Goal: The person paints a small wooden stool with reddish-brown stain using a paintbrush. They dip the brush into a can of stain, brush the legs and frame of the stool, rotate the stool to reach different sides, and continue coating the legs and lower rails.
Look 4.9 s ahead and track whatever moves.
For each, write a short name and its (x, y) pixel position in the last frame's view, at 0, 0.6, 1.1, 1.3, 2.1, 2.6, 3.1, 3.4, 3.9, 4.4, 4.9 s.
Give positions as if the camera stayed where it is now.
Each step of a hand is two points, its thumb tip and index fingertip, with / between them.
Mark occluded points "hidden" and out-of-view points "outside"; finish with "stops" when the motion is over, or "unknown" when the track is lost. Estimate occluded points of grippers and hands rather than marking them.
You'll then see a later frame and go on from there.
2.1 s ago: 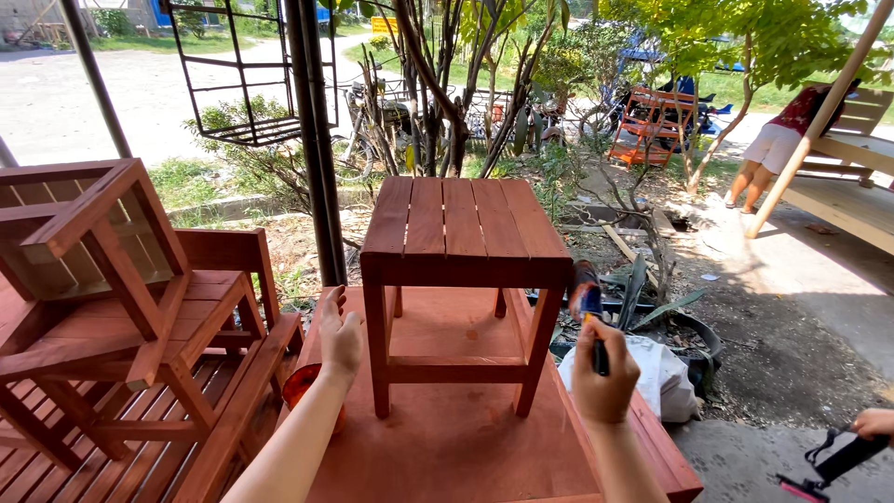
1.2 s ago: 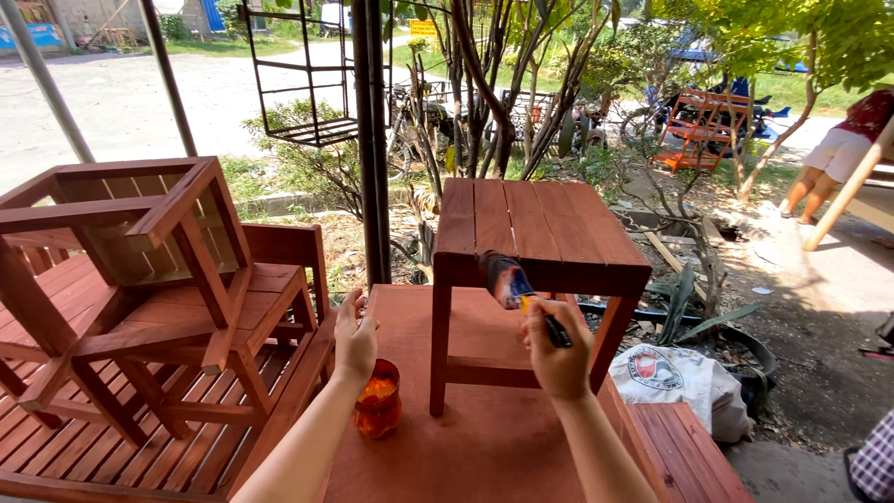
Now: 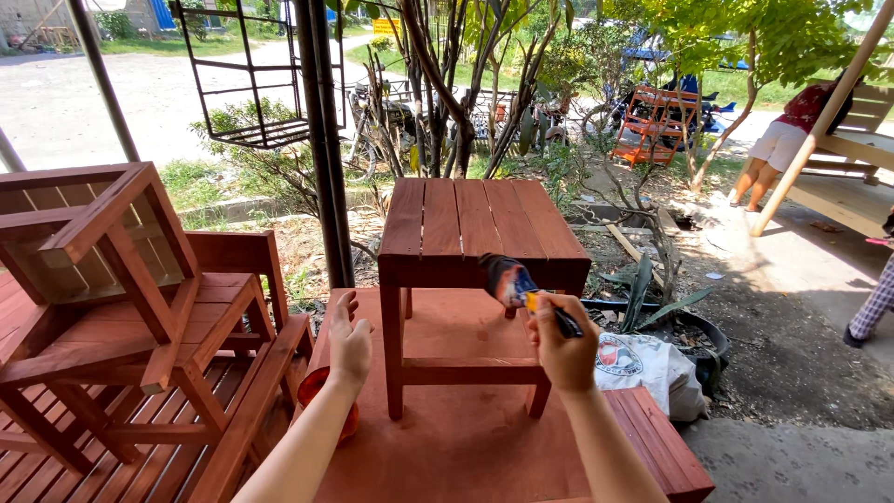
small reddish-brown wooden stool: (478, 279) (478, 279) (478, 279) (478, 279) (486, 247) (478, 240) (471, 226) stops
paintbrush with blue, yellow and black handle: (528, 295) (640, 317) (634, 339) (642, 333) (594, 234) (576, 266) (564, 369) (584, 336) (568, 348) (568, 319) (525, 370)
left hand: (366, 322)/(352, 290) (404, 336)/(391, 307) (467, 337)/(460, 293) (482, 328)/(468, 284) (494, 281)/(478, 225) (466, 316)/(471, 278) (465, 302)/(472, 262) (464, 296)/(473, 259) (480, 285)/(476, 255) (479, 290)/(473, 261) (473, 287)/(469, 257)
right hand: (540, 303)/(536, 302) (644, 335)/(645, 330) (641, 358)/(640, 349) (648, 354)/(651, 343) (587, 257)/(591, 248) (572, 282)/(574, 276) (562, 396)/(562, 384) (581, 355)/(586, 339) (565, 372)/(566, 358) (568, 349)/(566, 335) (520, 397)/(520, 383)

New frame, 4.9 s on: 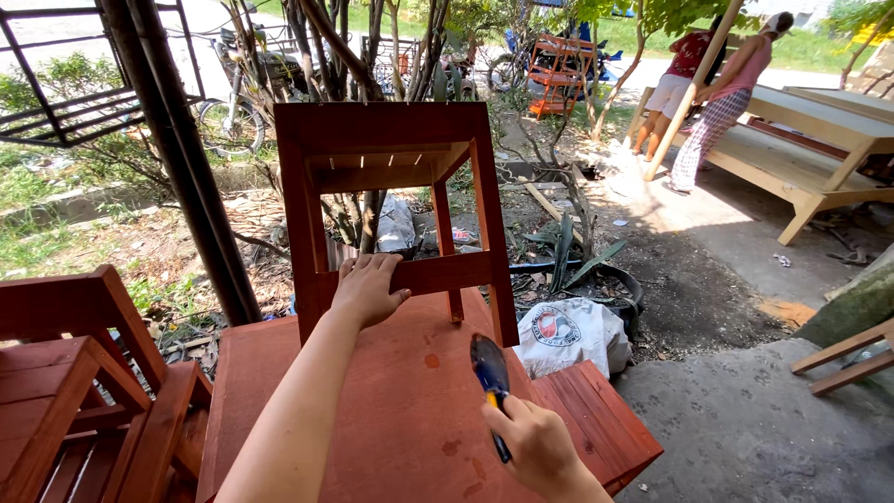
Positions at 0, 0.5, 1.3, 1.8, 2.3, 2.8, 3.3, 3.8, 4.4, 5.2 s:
paintbrush with blue, yellow and black handle: (493, 391) (494, 332) (501, 324) (493, 307) (481, 312) (507, 373) (509, 361) (395, 337) (394, 371) (395, 369)
left hand: (409, 293)/(396, 255) (397, 288)/(390, 254) (389, 290)/(390, 256) (390, 289)/(390, 257) (391, 287)/(391, 254) (390, 287)/(391, 255) (383, 285)/(384, 257) (346, 277)/(356, 259) (309, 287)/(344, 260) (310, 272)/(293, 244)
right hand: (493, 427)/(491, 410) (485, 346)/(496, 346) (499, 336)/(508, 336) (490, 310)/(496, 311) (476, 317)/(485, 318) (504, 380)/(514, 380) (505, 366)/(514, 366) (413, 340)/(407, 342) (423, 357)/(411, 368) (425, 365)/(414, 368)

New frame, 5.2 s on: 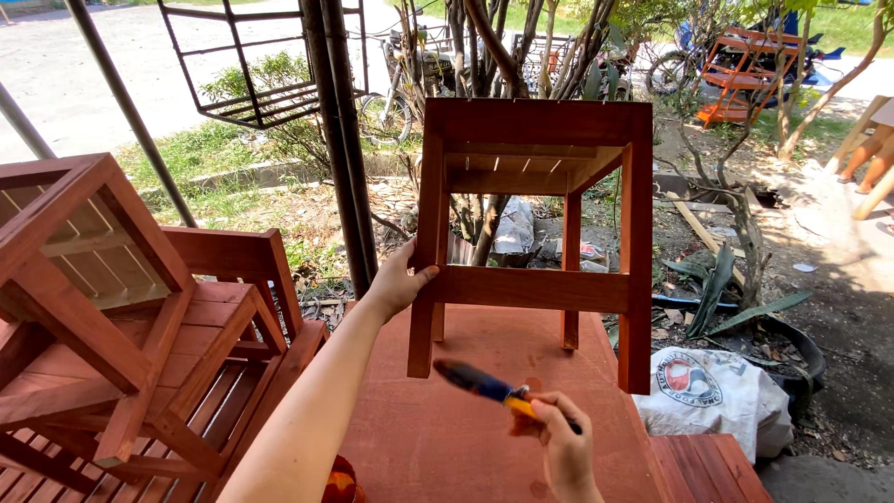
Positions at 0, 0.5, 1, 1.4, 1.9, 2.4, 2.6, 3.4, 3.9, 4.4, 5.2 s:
small reddish-brown wooden stool: (531, 226) (534, 226) (528, 221) (525, 221) (524, 219) (524, 220) (524, 220) (515, 221) (514, 221) (513, 219) (512, 230)
paintbrush with blue, yellow and black handle: (506, 395) (486, 393) (483, 345) (501, 356) (486, 376) (474, 379) (440, 337) (410, 318) (416, 413) (393, 393) (429, 415)
left hand: (438, 270)/(427, 238) (438, 265)/(427, 236) (433, 257)/(423, 233) (429, 253)/(424, 231) (431, 250)/(424, 230) (431, 253)/(424, 232) (419, 230)/(432, 231) (400, 222)/(428, 231) (402, 222)/(429, 232) (399, 220)/(420, 230) (398, 237)/(414, 242)
right hand: (541, 401)/(527, 401) (517, 399)/(505, 404) (518, 357)/(502, 357) (536, 365)/(522, 367) (524, 372)/(511, 378) (500, 380)/(491, 388) (448, 359)/(448, 363) (408, 335)/(410, 340) (420, 431)/(421, 431) (385, 426)/(393, 424) (443, 421)/(447, 436)

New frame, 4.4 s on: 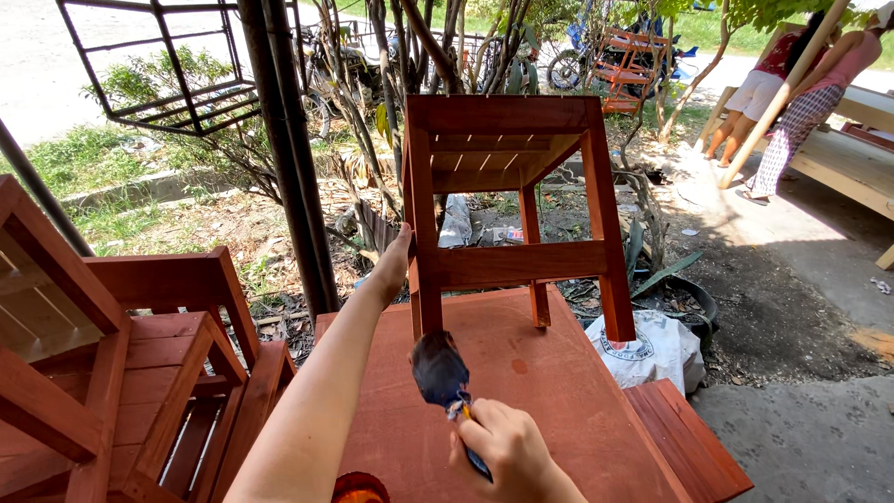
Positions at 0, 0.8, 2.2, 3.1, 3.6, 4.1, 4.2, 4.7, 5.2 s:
small reddish-brown wooden stool: (513, 210) (511, 221) (581, 342) (567, 335) stops
paintbrush with blue, yellow and black handle: (455, 402) (495, 418) (600, 439) (546, 402) (526, 408) (529, 449) (532, 452) (526, 444) (519, 448)
left hand: (407, 220)/(420, 229) (406, 238)/(413, 242) (454, 398)/(443, 387) (360, 422)/(356, 393) (365, 425)/(361, 396) (384, 419)/(372, 391) (393, 418)/(378, 390) (361, 437)/(355, 406) (347, 456)/(343, 422)
right hand: (456, 439)/(465, 435) (514, 421)/(518, 435) (644, 425)/(623, 432) (581, 400)/(571, 401) (555, 404)/(547, 410) (559, 436)/(547, 443) (561, 436)/(549, 444) (544, 423)/(543, 437) (538, 431)/(536, 442)

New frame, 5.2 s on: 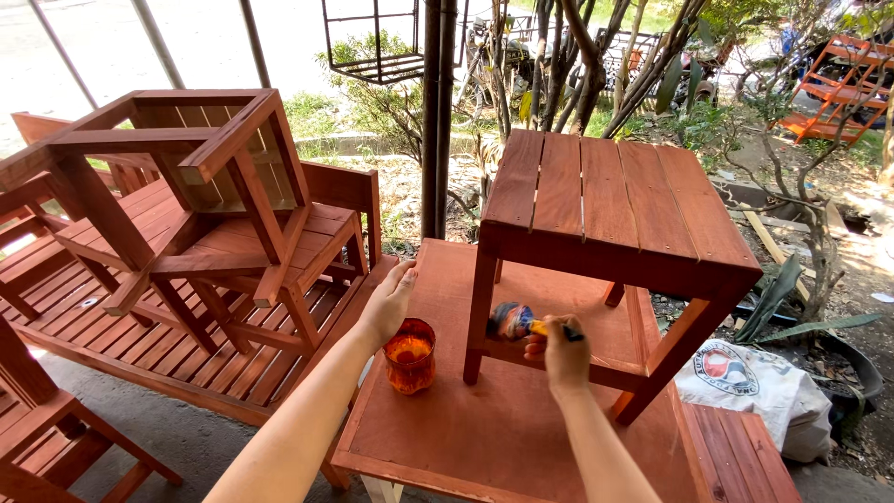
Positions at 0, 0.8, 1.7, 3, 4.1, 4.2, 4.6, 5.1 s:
paintbrush with blue, yellow and black handle: (532, 326) (518, 344) (524, 338) (547, 344) (622, 342) (633, 346) (607, 355) (534, 329)
left hand: (410, 271)/(415, 262) (409, 271)/(417, 262) (409, 275)/(417, 267) (422, 273)/(430, 266) (437, 273)/(442, 265) (438, 273)/(444, 265) (445, 277)/(450, 268) (422, 266)/(431, 258)
right hand: (551, 318)/(547, 326) (532, 348)/(527, 357) (540, 334)/(537, 341) (572, 341)/(561, 342) (635, 321)/(637, 334) (639, 322)/(650, 327) (594, 362)/(611, 353) (540, 318)/(541, 325)

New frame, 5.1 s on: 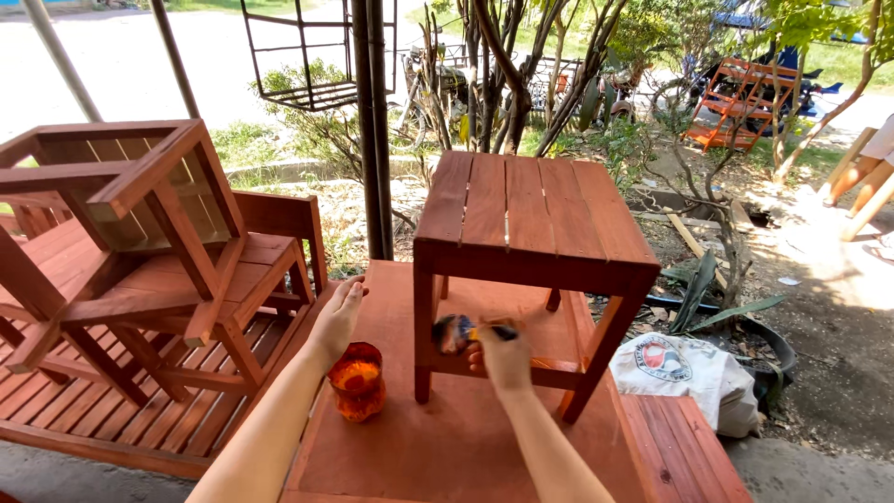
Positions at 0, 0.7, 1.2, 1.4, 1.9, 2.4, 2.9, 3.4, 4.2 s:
paintbrush with blue, yellow and black handle: (472, 334) (574, 328) (436, 335) (479, 337) (578, 342) (494, 361) (554, 319) (541, 311) (552, 311)
left hand: (357, 283)/(367, 274) (359, 279)/(372, 274) (355, 276)/(369, 273) (351, 275)/(364, 272) (373, 277)/(385, 273) stops
right hand: (477, 323)/(479, 330) (567, 329)/(578, 332) (429, 332)/(442, 339) (482, 320)/(487, 328) (575, 328)/(585, 331) (478, 371)/(483, 367) (524, 341)/(527, 319) (511, 332)/(513, 320) (521, 328)/(525, 309)

